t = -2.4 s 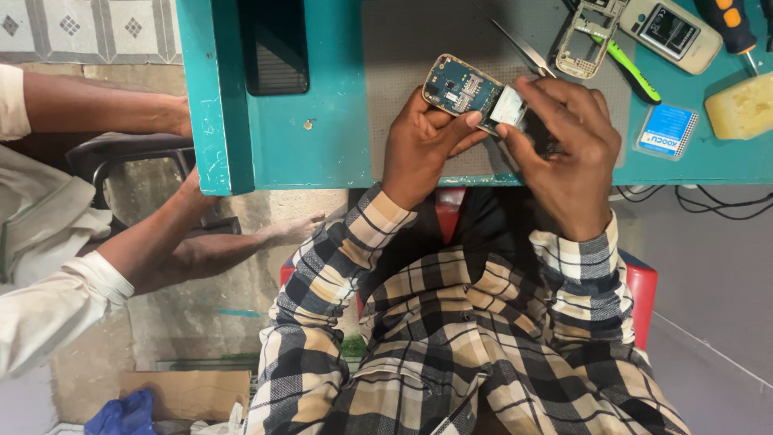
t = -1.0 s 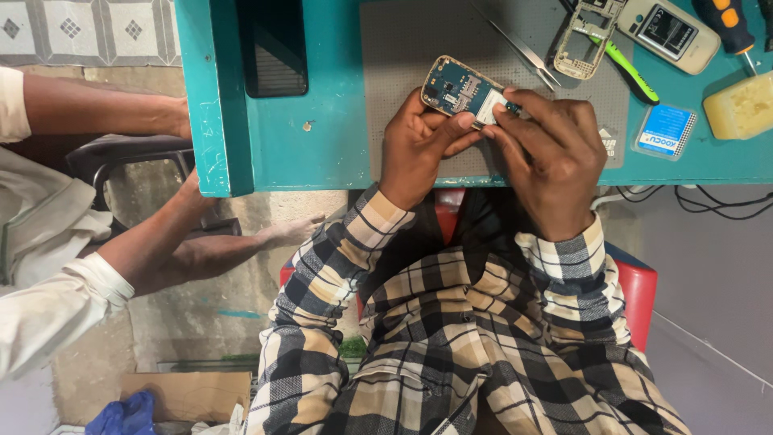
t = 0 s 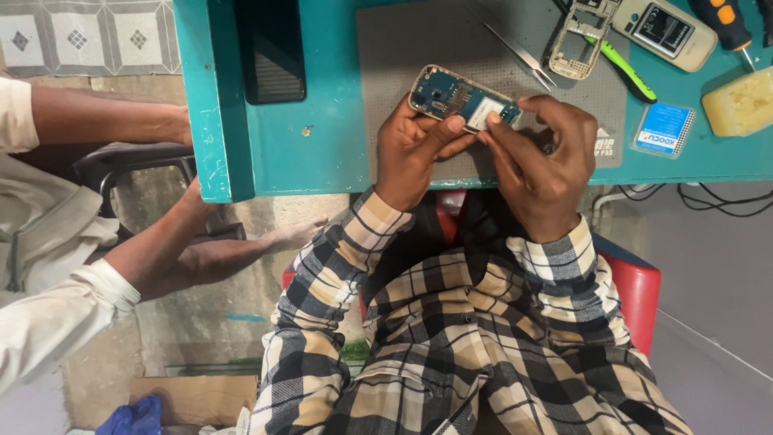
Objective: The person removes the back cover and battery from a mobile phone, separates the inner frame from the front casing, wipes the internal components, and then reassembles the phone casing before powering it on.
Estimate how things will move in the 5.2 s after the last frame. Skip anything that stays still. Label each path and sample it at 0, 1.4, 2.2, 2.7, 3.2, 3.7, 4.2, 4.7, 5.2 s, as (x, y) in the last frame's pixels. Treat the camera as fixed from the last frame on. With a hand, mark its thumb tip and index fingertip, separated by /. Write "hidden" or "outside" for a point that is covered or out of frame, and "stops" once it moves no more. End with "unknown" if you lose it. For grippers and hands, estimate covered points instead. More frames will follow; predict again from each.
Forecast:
left hand: (455, 119)/(453, 96) (464, 131)/(454, 103) (463, 124)/(442, 77) (457, 135)/(447, 92) (185, 237)/(139, 235) (110, 294)/(85, 299) (140, 245)/(126, 229) (133, 229)/(106, 200) (456, 128)/(428, 64)
right hand: (483, 136)/(494, 118) (490, 141)/(514, 116) (483, 145)/(501, 94) (478, 144)/(500, 94) (483, 137)/(507, 89) (483, 139)/(505, 91) (482, 138)/(504, 90) (480, 140)/(499, 91) (484, 141)/(498, 94)

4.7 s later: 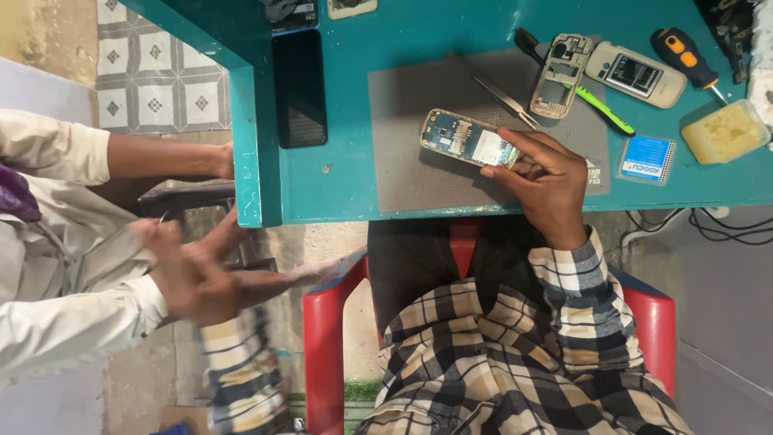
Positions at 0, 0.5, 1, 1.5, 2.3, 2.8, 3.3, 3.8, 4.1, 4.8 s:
metal shield with white label: (490, 149) (489, 152) (486, 146) (486, 150) (485, 155) (486, 157) (486, 162) (489, 164) stops
left hand: (190, 245)/(173, 220) (463, 160)/(439, 108) (470, 148)/(453, 114) (473, 152)/(456, 115) (474, 155)/(458, 117) (473, 154)/(456, 116) (473, 160)/(457, 121) stops
right hand: (486, 170)/(501, 128) (490, 171)/(501, 131) (483, 165)/(492, 127) (486, 165)/(494, 137) (490, 172)/(488, 136) (491, 174)/(489, 137) (490, 182)/(487, 146) (492, 182)/(491, 139) stops

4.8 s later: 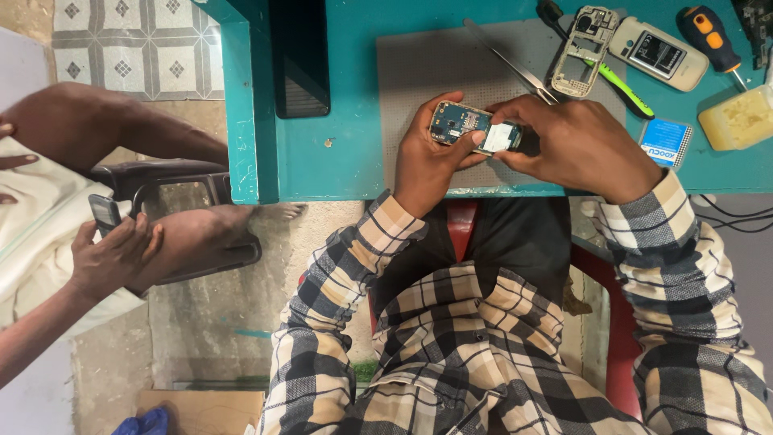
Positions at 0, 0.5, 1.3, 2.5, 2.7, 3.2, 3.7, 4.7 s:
right hand: (501, 157)/(499, 114) (494, 146)/(495, 125) (496, 154)/(495, 136) (497, 147)/(499, 130) (495, 149)/(496, 128) (494, 153)/(490, 126) (494, 153)/(489, 132) (515, 143)/(512, 115)

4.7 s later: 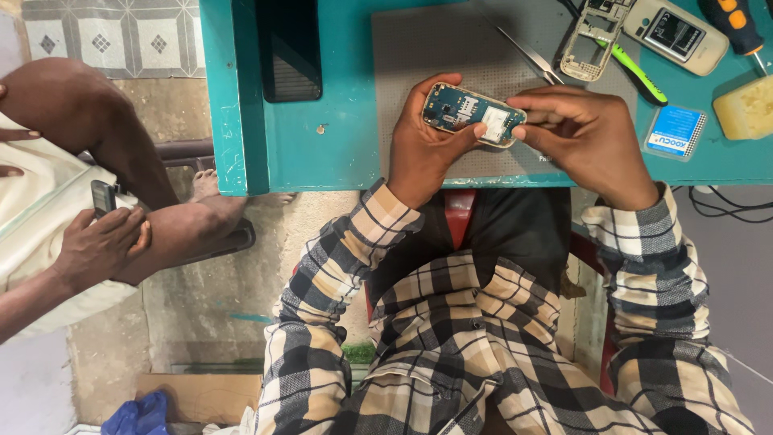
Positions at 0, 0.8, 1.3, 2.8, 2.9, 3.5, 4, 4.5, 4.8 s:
phone body with blue circuit board: (473, 115) (473, 114) (472, 102) (475, 105) (473, 107) (472, 104) (454, 97) (462, 99) (468, 100)
beige inner phone frame: (597, 35) (597, 35) (597, 35) (596, 34) (600, 31) (524, 97) (480, 100) (482, 108) (473, 106)
left hand: (482, 129)/(458, 79) (483, 128)/(456, 74) (478, 123)/(453, 80) (475, 125)/(461, 76) (475, 125)/(460, 76) (471, 122)/(455, 73) (462, 118)/(451, 79) (466, 122)/(455, 79) (469, 126)/(460, 80)
right hand: (517, 131)/(514, 102) (509, 128)/(506, 102) (501, 121)/(507, 95) (594, 90)/(591, 66) (605, 81)/(601, 60) (549, 135)/(549, 105) (483, 177)/(475, 133) (486, 149)/(500, 113) (478, 148)/(488, 113)

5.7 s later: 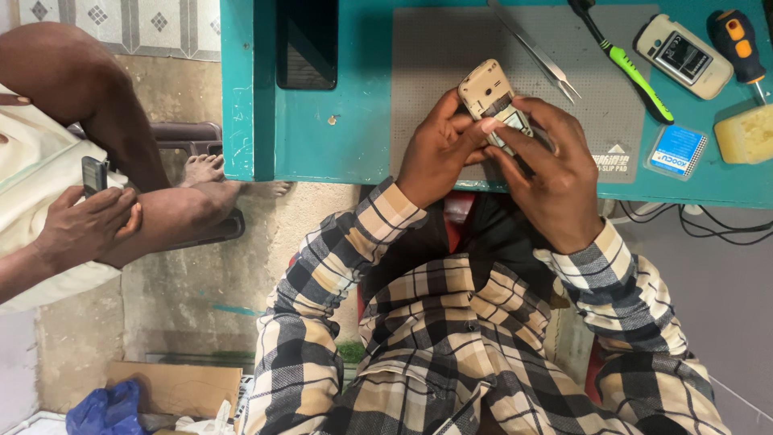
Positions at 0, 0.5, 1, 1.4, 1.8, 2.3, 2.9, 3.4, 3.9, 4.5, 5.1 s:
phone body with blue circuit board: (498, 106) (492, 109) (491, 115) (496, 111) (520, 90) (517, 94) (527, 97) (518, 103) (519, 104) (527, 110) (550, 111)
beige inner phone frame: (498, 106) (492, 109) (491, 115) (496, 111) (520, 90) (517, 94) (527, 97) (518, 103) (519, 104) (527, 110) (550, 111)
left hand: (485, 123)/(485, 88) (479, 120)/(479, 86) (479, 123)/(485, 96) (483, 128)/(489, 98) (500, 145)/(504, 122) (495, 144)/(500, 118) (495, 139)/(507, 117) (493, 136)/(506, 118) (494, 138)/(505, 119) (499, 140)/(509, 123) (507, 150)/(515, 126)
right hand: (494, 151)/(496, 120) (527, 135)/(525, 118) (524, 136)/(523, 126) (531, 132)/(529, 122) (532, 124)/(530, 111) (528, 132)/(525, 113) (536, 128)/(533, 116) (531, 134)/(526, 122) (533, 136)/(525, 122) (536, 126)/(536, 120) (567, 116)/(553, 108)

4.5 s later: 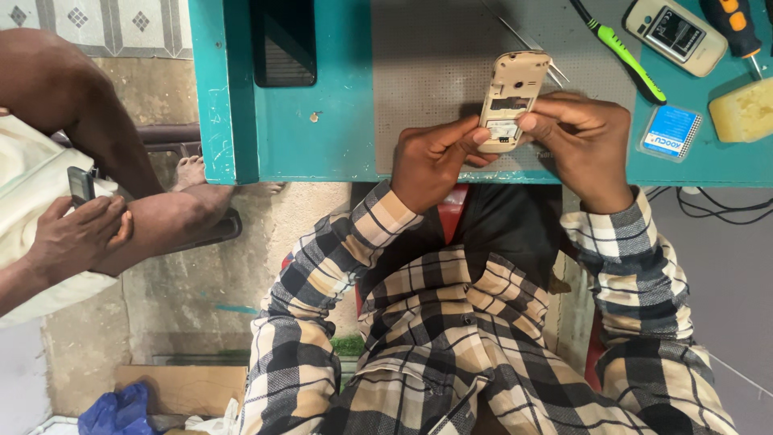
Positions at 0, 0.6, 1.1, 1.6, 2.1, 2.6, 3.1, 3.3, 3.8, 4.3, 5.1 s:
phone body with blue circuit board: (511, 101) (534, 102) (542, 97) (534, 103) (537, 104) (505, 163) (521, 171) (522, 161) (524, 176) (526, 188) (553, 214)
beige inner phone frame: (511, 101) (534, 102) (543, 98) (535, 105) (538, 105) (505, 165) (521, 173) (522, 164) (524, 178) (526, 191) (552, 216)
left hand: (484, 134)/(493, 115) (492, 144)/(499, 118) (493, 160)/(495, 124) (478, 145)/(480, 125) (487, 150)/(486, 117) (504, 184)/(495, 156) (513, 195)/(508, 155) (513, 180)/(506, 151) (513, 190)/(511, 169) (514, 212)/(514, 179) (538, 224)/(539, 198)
right hand: (520, 118)/(520, 112) (551, 107)/(537, 99) (540, 108)/(525, 99) (528, 111)/(518, 108) (531, 117)/(519, 112) (510, 193)/(519, 143) (526, 175)/(531, 157) (527, 168)/(529, 147) (522, 175)/(526, 162) (531, 198)/(533, 172) (545, 224)/(557, 197)

